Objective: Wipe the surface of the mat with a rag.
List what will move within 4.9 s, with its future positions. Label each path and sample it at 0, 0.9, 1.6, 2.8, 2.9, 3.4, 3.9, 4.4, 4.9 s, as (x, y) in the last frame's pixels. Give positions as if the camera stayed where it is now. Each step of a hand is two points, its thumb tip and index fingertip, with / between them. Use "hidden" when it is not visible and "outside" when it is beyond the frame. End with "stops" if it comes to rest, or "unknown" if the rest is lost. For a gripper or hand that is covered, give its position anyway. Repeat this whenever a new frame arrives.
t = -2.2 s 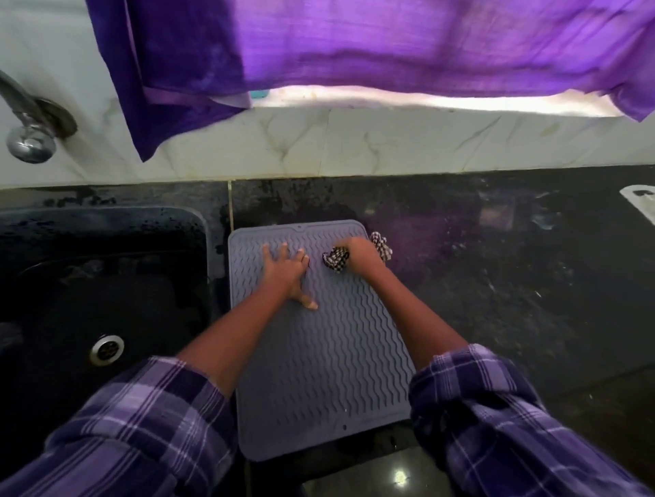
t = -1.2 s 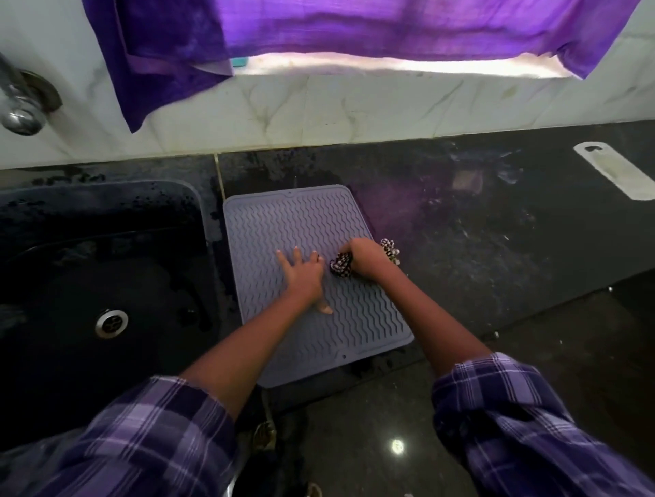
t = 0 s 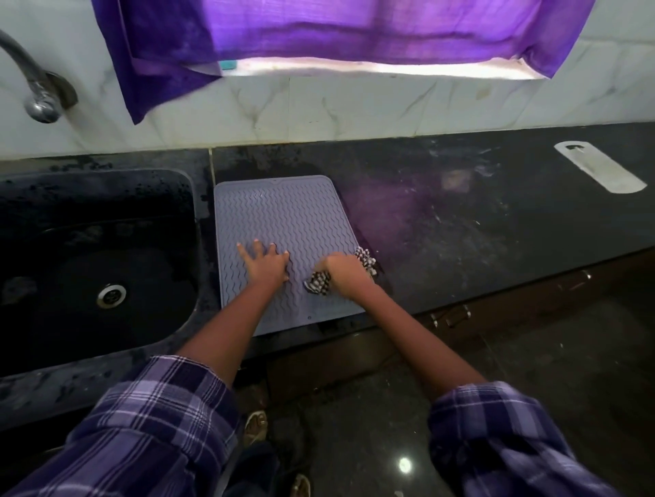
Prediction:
black and white checkered rag: (340, 273) (367, 235) (319, 175) (342, 190) (331, 176) (340, 207) (337, 197) (333, 179) (359, 221)
left hand: (286, 275)/(283, 252) (284, 252)/(281, 235) (301, 213)/(294, 193) (304, 210)/(290, 187) (303, 210)/(291, 190) (304, 210)/(293, 184) (304, 211)/(291, 188) (302, 211)/(292, 184) (302, 212)/(293, 181)
right hand: (331, 278)/(316, 270) (362, 234)/(344, 227) (308, 177)/(299, 176) (336, 189)/(325, 192) (329, 174)/(316, 175) (340, 208)/(325, 212) (335, 199)/(319, 195) (335, 176)/(321, 176) (351, 221)/(339, 222)

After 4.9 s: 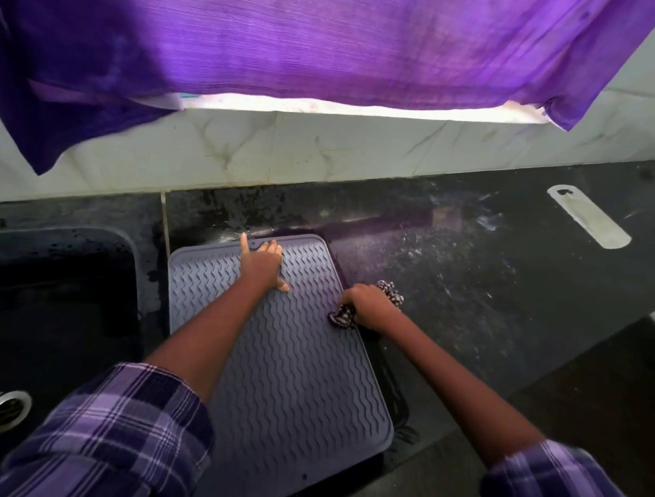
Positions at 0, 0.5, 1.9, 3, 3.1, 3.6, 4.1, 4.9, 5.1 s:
black and white checkered rag: (363, 306) (341, 277) (414, 436) (405, 461) (438, 431) (431, 453) (426, 446) (407, 411) (403, 335)
left hand: (288, 289)/(276, 243) (302, 340)/(286, 301) (314, 408)/(298, 342) (315, 412)/(298, 344) (316, 414)/(298, 346) (315, 412)/(298, 345) (316, 413)/(297, 348) (312, 400)/(292, 350) (281, 353)/(264, 323)
right hand: (354, 308)/(337, 304) (326, 275)/(315, 270) (400, 422)/(374, 413) (386, 447)/(360, 434) (384, 429)/(376, 420) (399, 441)/(376, 431) (399, 436)/(374, 422) (405, 389)/(375, 378) (394, 314)/(378, 297)

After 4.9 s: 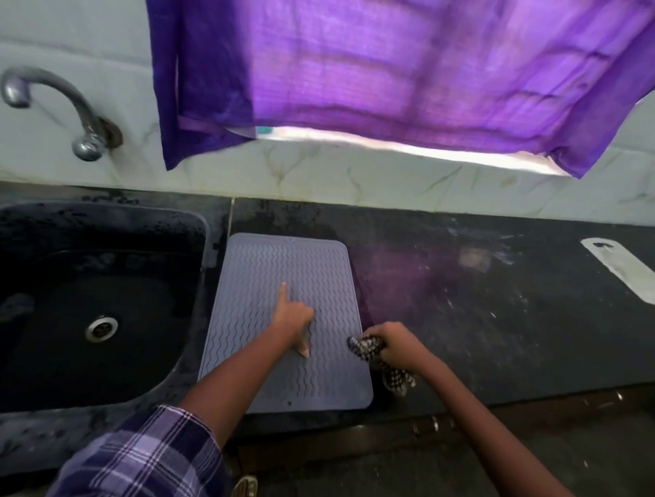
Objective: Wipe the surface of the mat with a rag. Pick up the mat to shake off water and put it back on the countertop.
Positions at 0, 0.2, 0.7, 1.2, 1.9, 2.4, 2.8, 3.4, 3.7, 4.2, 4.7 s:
gray ribbed silicone mat: (289, 313) (289, 313) (289, 313) (289, 313) (289, 313) (289, 313) (292, 317) (290, 303) (295, 231) (287, 162) (293, 295)
black and white checkered rag: (381, 361) (389, 309) (330, 242) (292, 236) (422, 278) (422, 288) stops
left hand: (310, 352)/(302, 315) (293, 313)/(285, 291) (295, 302)/(294, 258) (297, 301)/(290, 256) (296, 301)/(294, 255) (273, 254)/(266, 244) (244, 232)/(245, 230) (228, 201)/(232, 198) (214, 105)/(219, 105) outside (223, 174)/(227, 170)
right hand: (385, 351)/(363, 343) (387, 296)/(376, 284) (318, 241)/(310, 237) (288, 238)/(278, 232) (409, 271)/(410, 263) (348, 240)/(348, 236) (334, 245)/(336, 238) (348, 211)/(347, 211) (385, 132)/(383, 129) (455, 41)/(448, 34) (367, 185)/(368, 176)

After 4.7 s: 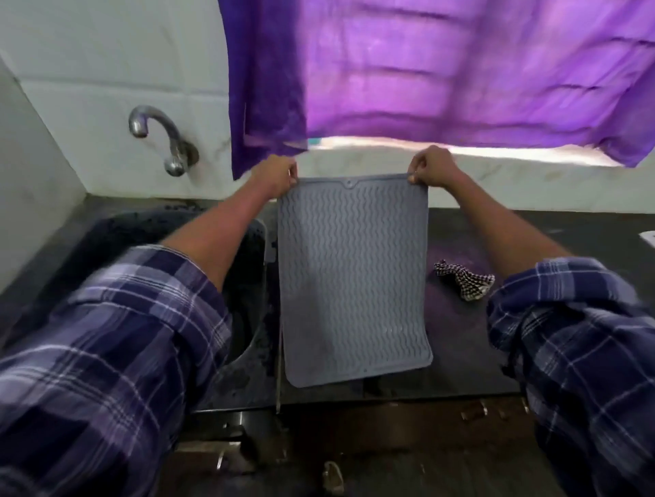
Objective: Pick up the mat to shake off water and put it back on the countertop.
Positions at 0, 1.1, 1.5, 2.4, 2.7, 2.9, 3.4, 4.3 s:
gray ribbed silicone mat: (353, 279) (345, 304) (344, 306) (343, 291) (345, 289) (348, 290) (347, 291) (349, 295)
left hand: (289, 179)/(291, 176) (284, 222)/(291, 220) (286, 221)/(293, 222) (293, 277)/(292, 279) (306, 321)/(301, 316) (312, 350)/(309, 340) (306, 350)/(307, 346) (307, 355)/(310, 349)
right hand: (413, 183)/(413, 174) (380, 221)/(378, 222) (378, 224)/(378, 224) (373, 264)/(376, 259) (382, 309)/(387, 304) (390, 344)/(398, 339) (399, 349)/(398, 348) (404, 353)/(400, 346)

